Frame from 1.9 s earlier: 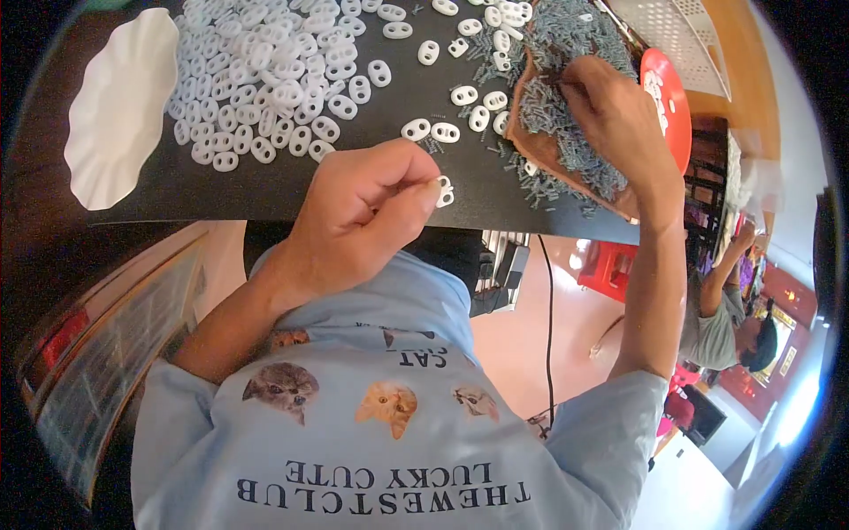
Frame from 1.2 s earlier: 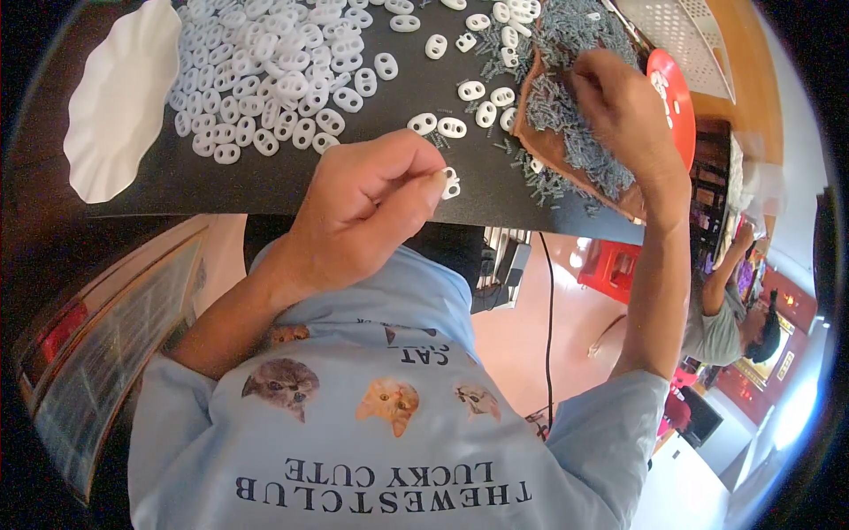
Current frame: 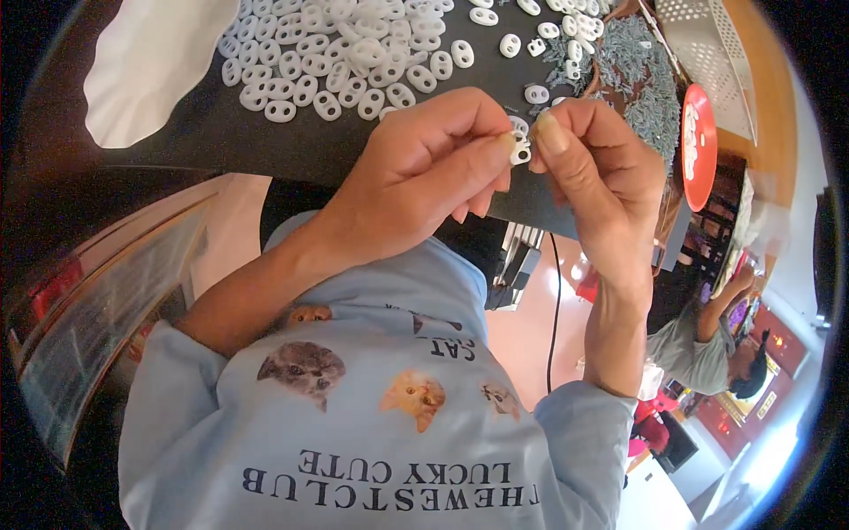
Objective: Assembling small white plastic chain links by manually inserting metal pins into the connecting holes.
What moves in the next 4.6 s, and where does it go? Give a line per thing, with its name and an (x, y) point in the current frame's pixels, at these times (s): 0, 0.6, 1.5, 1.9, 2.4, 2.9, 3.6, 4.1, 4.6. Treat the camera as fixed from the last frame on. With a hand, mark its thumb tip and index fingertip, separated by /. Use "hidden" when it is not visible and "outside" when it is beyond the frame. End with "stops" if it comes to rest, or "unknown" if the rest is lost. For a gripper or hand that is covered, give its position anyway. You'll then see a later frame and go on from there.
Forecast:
white plastic cord-lock plunger: (520, 148) (513, 145) (501, 139) (503, 145) (499, 143) (505, 139) (512, 139) (509, 132) (494, 114)
small metal spring: (528, 143) (526, 139) (517, 140) (514, 140) (516, 137) (519, 134) (528, 135) (525, 127) (510, 106)
white oval two-hole housing: outside outside outside outside outside outside outside outside (473, 66)
right hand: (545, 128)/(542, 145) (549, 126)/(540, 137) (514, 131)/(526, 151) (529, 135)/(528, 152) (515, 134)/(517, 148) (511, 8)/outside outside outside (491, 59)/(472, 37)

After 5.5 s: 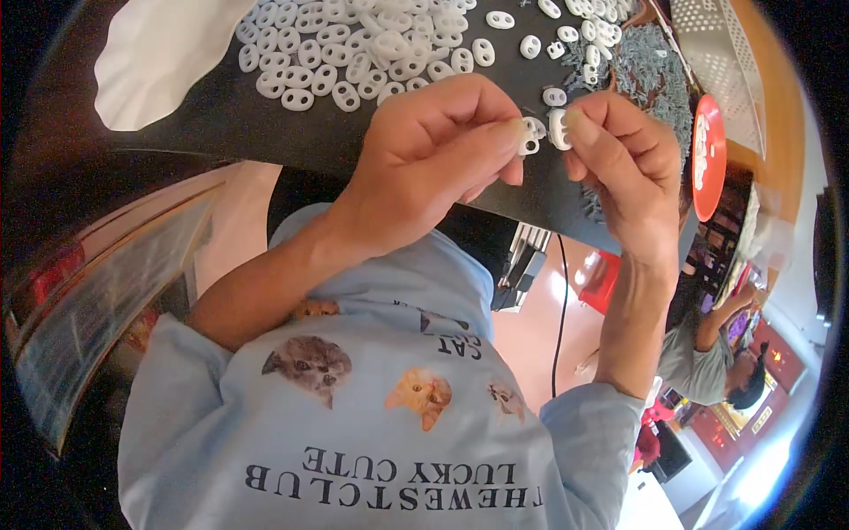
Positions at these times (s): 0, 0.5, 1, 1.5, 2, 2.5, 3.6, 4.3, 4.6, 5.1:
white plastic cord-lock plunger: (528, 140) (529, 150) (530, 145) (530, 140) (532, 137) (535, 167) (537, 178) (536, 185) (529, 190) (528, 200)
white oval two-hole housing: (558, 129) (558, 135) (553, 136) (540, 140) (538, 127) (544, 168) (545, 179) (542, 188) (534, 193) (538, 200)
right hand: (574, 123)/(561, 136) (574, 127)/(561, 140) (570, 128)/(561, 142) (554, 136)/(545, 138) (533, 147)/(545, 133) (521, 184)/(544, 146) (531, 190)/(553, 165) (516, 194)/(542, 164) (504, 197)/(526, 170) (491, 221)/(538, 182)

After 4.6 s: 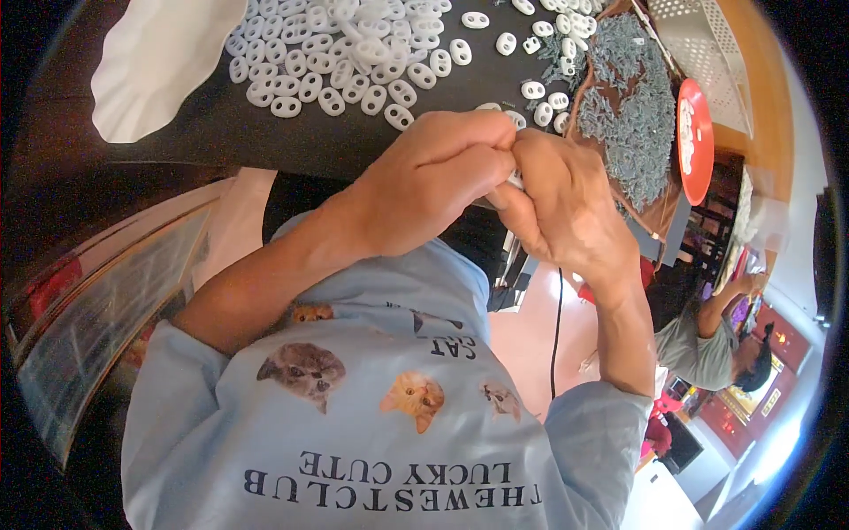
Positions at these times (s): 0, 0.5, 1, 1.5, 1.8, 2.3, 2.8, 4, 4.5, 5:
left hand: (503, 160)/(485, 185) (503, 166)/(480, 185) (509, 165)/(488, 187) (497, 176)/(476, 189) (509, 189)/(481, 195) (508, 184)/(485, 191) (511, 192)/(488, 192) stops
right hand: (491, 188)/(510, 159) (479, 211)/(522, 170) (502, 199)/(534, 167) (709, 142)/(702, 146) (677, 107)/(673, 108) outside (530, 21)/outside (512, 11)/outside outside outside

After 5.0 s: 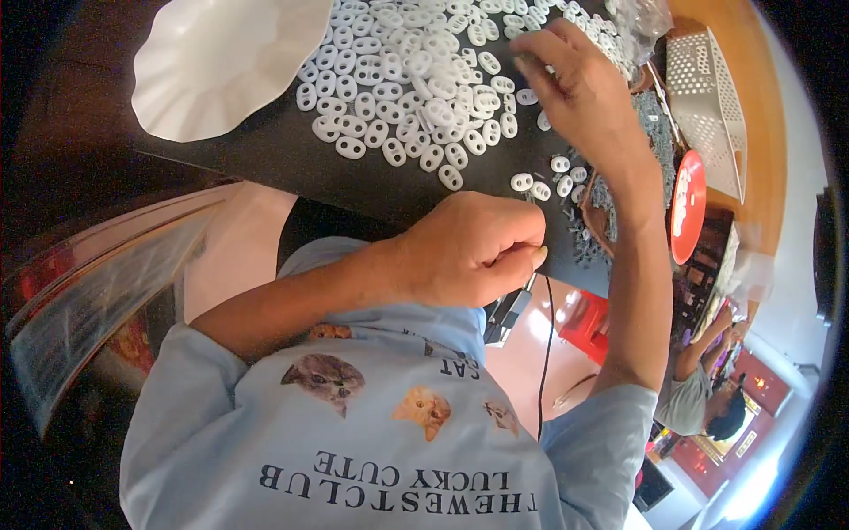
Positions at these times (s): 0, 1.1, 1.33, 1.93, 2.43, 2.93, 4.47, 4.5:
white plastic cord-lock plunger: hidden hidden hidden (541, 235) (531, 223) (528, 226) (557, 247) (557, 247)
left hand: (534, 259)/(516, 256) (551, 257)/(542, 243) (545, 226)/(542, 220) (531, 245)/(518, 244) (519, 220)/(509, 237) (515, 222)/(510, 239) (550, 243)/(561, 253) (551, 243)/(558, 255)
right hand: (533, 61)/(529, 43) (573, 173)/(577, 179) (570, 213)/(569, 214) (557, 240)/(561, 239) (546, 69)/(551, 66) (541, 65)/(547, 64) (578, 244)/(578, 245) (578, 244)/(577, 246)

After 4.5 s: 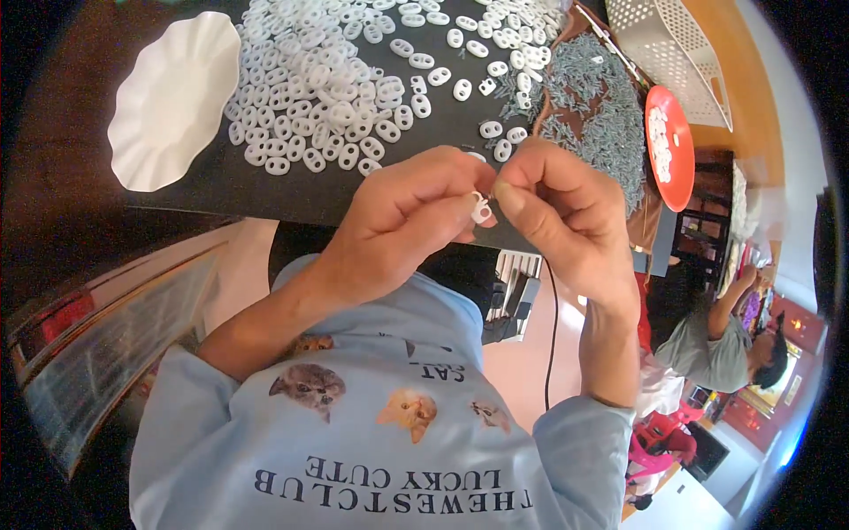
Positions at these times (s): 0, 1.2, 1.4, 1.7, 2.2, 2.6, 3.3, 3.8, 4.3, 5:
white plastic cord-lock plunger: (480, 207) (465, 204) (468, 212) (473, 208) (447, 176) (443, 171) (461, 170) stops
small metal spring: (491, 197) hidden hidden hidden hidden hidden (473, 164) stops
white oval two-hole housing: hidden hidden hidden hidden hidden hidden hidden (438, 20) (415, 30) (430, 24)
left hand: (468, 204)/(487, 216) (452, 199)/(454, 222) (454, 202)/(454, 225) (462, 197)/(460, 221) (430, 168)/(440, 193) (425, 164)/(437, 191) (444, 167)/(446, 189) (448, 178)/(449, 189) (444, 170)/(448, 187) (440, 175)/(446, 188)
right hand: (506, 199)/(508, 201) (478, 196)/(486, 211) (485, 202)/(492, 217) (490, 196)/(499, 208) (463, 173)/(474, 185) (458, 165)/(467, 174) (455, 10)/(457, 1) (445, 20)/(443, 9) (429, 28)/(426, 13) (435, 29)/(429, 13)

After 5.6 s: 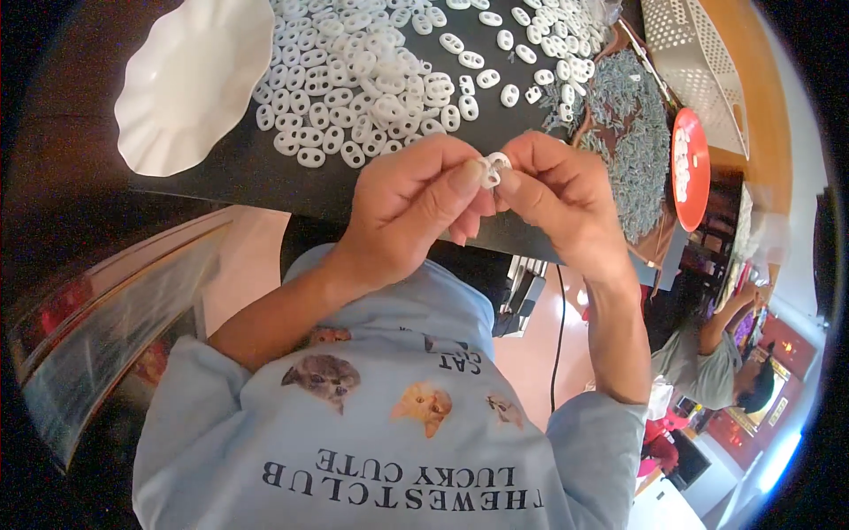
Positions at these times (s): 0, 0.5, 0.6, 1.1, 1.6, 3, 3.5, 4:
white plastic cord-lock plunger: (488, 175) (500, 197) (500, 200) (498, 207) (500, 204) (509, 219) stops
small metal spring: (499, 168) (512, 188) (513, 192) (509, 199) (507, 199) hidden hidden hidden
white oval two-hole housing: (499, 163) (533, 176) (531, 182) (522, 192) (516, 192) (519, 211) (518, 207) (520, 202)
left hand: (467, 169)/(486, 183) (483, 189)/(490, 208) (486, 194)/(490, 213) (483, 200)/(485, 222) (486, 201)/(483, 222) (505, 193)/(502, 211) stops
right hand: (499, 177)/(499, 185) (542, 172)/(539, 190) (538, 175)/(537, 193) (527, 187)/(530, 204) (526, 189)/(523, 202) (512, 229)/(517, 197) (504, 227)/(517, 193) (507, 232)/(525, 184)

